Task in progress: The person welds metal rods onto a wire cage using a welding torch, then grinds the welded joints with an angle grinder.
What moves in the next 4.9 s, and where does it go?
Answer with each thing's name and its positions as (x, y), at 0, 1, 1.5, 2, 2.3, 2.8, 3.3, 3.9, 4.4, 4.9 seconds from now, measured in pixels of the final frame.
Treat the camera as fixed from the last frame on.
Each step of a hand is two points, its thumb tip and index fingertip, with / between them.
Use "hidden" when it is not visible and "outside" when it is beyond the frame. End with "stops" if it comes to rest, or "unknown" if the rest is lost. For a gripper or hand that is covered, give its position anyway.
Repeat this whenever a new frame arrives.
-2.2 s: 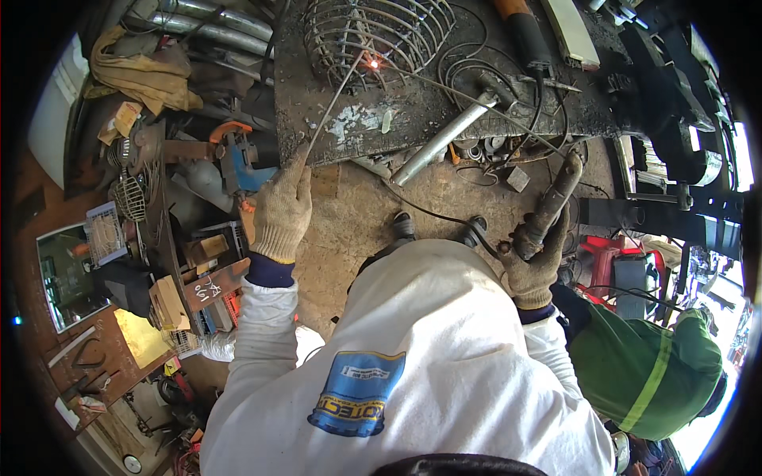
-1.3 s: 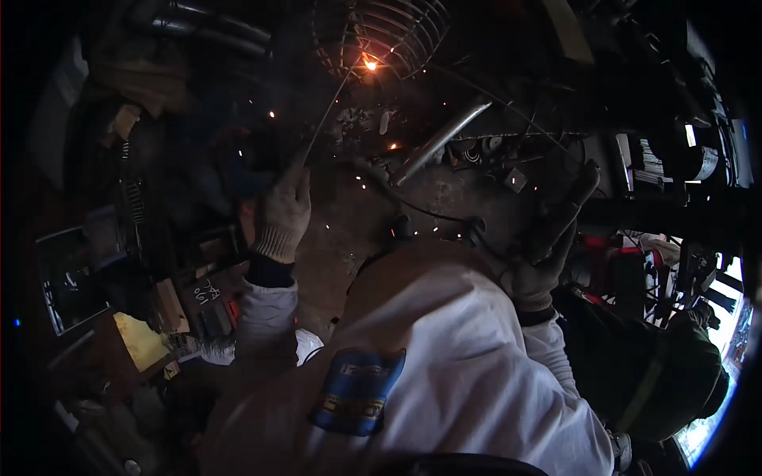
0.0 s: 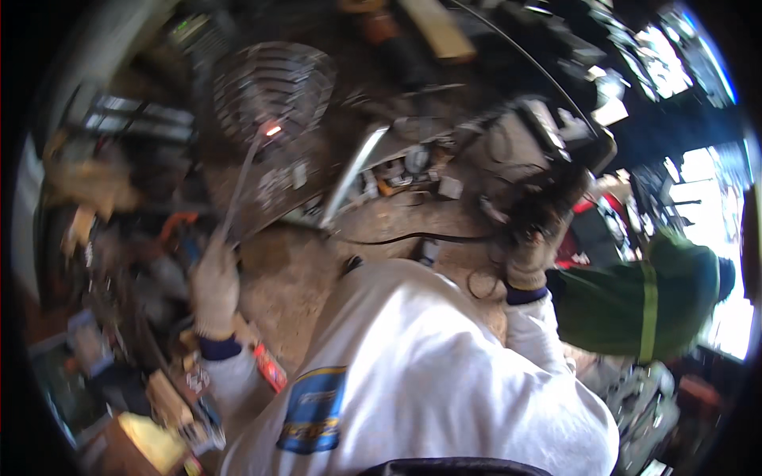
welding electrode holder: (562, 193) (619, 134) (605, 118) (605, 117) (606, 114) (626, 104) (638, 123) (583, 118) (527, 123) (420, 68)
thin metal filler rod: (243, 181) (212, 203) (214, 203) (199, 183) (197, 164) (189, 142) hidden hidden hidden (283, 197)
left hand: (224, 248)/(223, 228) (215, 280)/(209, 268) (223, 274)/(215, 259) (205, 248)/(204, 236) (201, 230)/(200, 218) (203, 216)/(202, 204) (235, 238)/(224, 220) (228, 164)/(223, 157) (306, 186)/(305, 161) (469, 160)/(457, 132)
right hand: (528, 232)/(561, 187) (616, 113)/(627, 124) (601, 108)/(619, 112) (581, 111)/(609, 120) (583, 110)/(598, 117) (616, 99)/(630, 98) (617, 118)/(625, 100) (547, 143)/(555, 126) (486, 180)/(503, 113) (562, 145)/(583, 125)

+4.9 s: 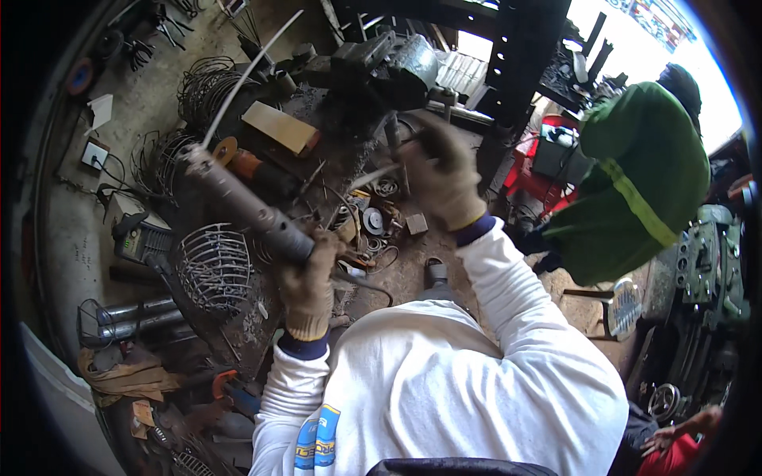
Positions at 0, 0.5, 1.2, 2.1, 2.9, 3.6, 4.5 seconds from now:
welding electrode holder: (252, 208) (233, 189) (221, 212) (225, 217) (245, 194) (247, 195) (305, 128)
steel bench vise handle: (448, 113) (444, 84) (463, 45) (440, 46) (415, 144) (420, 54) (439, 64)
left hand: (330, 239)/(314, 224) (318, 200)/(292, 190) (312, 211)/(287, 203) (315, 214)/(294, 212) (335, 195)/(316, 193) (336, 203)/(317, 200) (387, 165)/(376, 163)
right hand: (401, 156)/(409, 120) (447, 107)/(419, 88) (461, 63)/(456, 42) (433, 91)/(419, 79) (408, 185)/(393, 175) (422, 89)/(408, 67) (420, 74)/(436, 51)

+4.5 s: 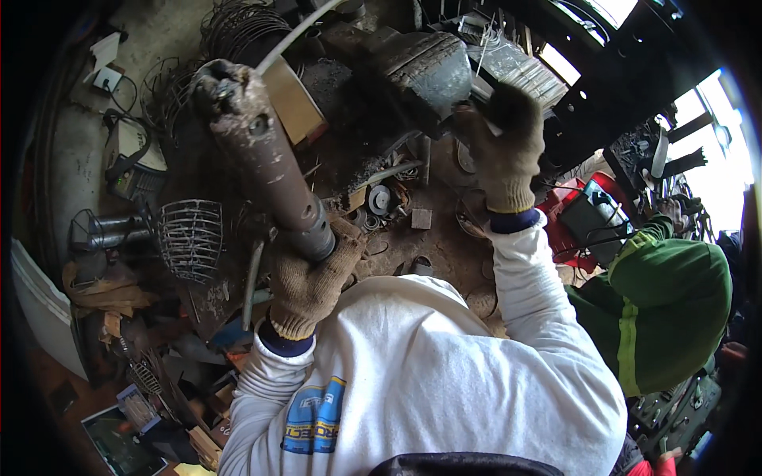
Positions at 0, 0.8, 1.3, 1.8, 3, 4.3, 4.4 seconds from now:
welding electrode holder: (272, 167) (459, 128) (523, 127) (507, 97) (523, 131) (448, 114) (449, 113)
steel bench vise handle: (491, 113) (474, 151) hidden hidden hidden hidden hidden
left hand: (357, 243)/(348, 233) (457, 189)/(443, 175) (493, 175)/(489, 146) (486, 161)/(472, 126) (448, 200)/(448, 171) (353, 272)/(365, 258) (350, 273)/(364, 260)
right hand: (461, 111)/(498, 85) (486, 162)/(489, 148) (486, 152)/(504, 129) (482, 122)/(494, 114) (507, 110)/(523, 93) (430, 116)/(490, 91) (430, 116)/(490, 91)

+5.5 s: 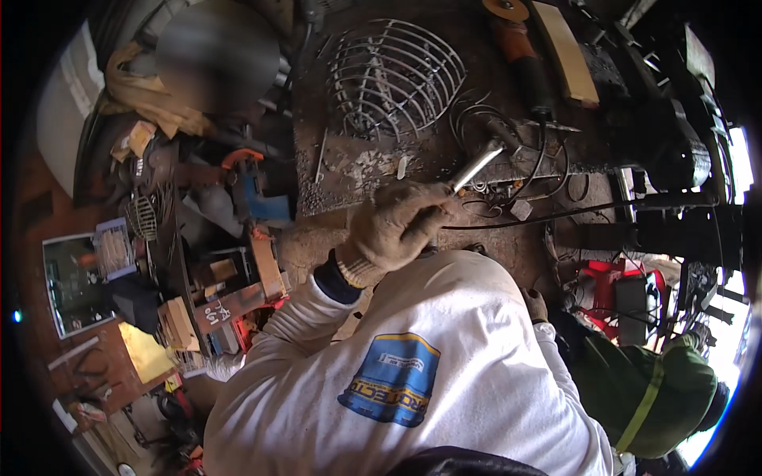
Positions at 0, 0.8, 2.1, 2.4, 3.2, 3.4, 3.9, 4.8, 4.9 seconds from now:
metal-handled hammer: (475, 167) (475, 167) (486, 157) (474, 56) (457, 69) stops
orange and black angle grinder: (519, 50) (519, 50) (519, 50) (519, 50) (517, 49) (521, 36) (550, 87) (508, 153) (502, 154)
domed wire cage: (395, 77) (395, 77) (391, 85) (389, 83) (387, 103) (379, 104) (375, 94) stops
left hand: (439, 216)/(441, 199) (299, 141)/(289, 128) (402, 35)/(399, 26) (403, 33)/(398, 28) (414, 62)/(405, 46) (409, 56)/(402, 36) (519, 213)/(514, 128) (491, 260)/(491, 202) (485, 263)/(487, 205)
right hand: (517, 286)/(528, 283) (493, 250)/(501, 240) (463, 196)/(476, 191) (476, 77)/(483, 80) (518, 69)/(520, 64) (520, 50)/(523, 42) (520, 103)/(548, 95) (541, 159)/(514, 132) (526, 166)/(506, 136)

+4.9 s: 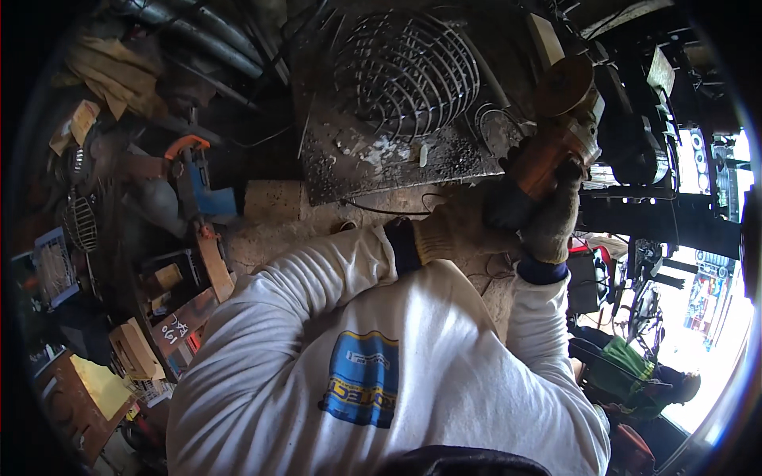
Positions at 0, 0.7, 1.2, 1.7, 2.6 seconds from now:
orange and black angle grinder: (545, 155) (551, 209) (540, 216) (514, 216) (468, 193)
left hand: (519, 245)/(512, 195) (424, 178)/(426, 163) (304, 46)/(299, 36) (340, 26)/outside (451, 52)/(431, 12)
right hand: (574, 169)/(543, 139) (544, 223)/(549, 193) (533, 235)/(539, 206) (500, 244)/(512, 205) (466, 222)/(475, 178)

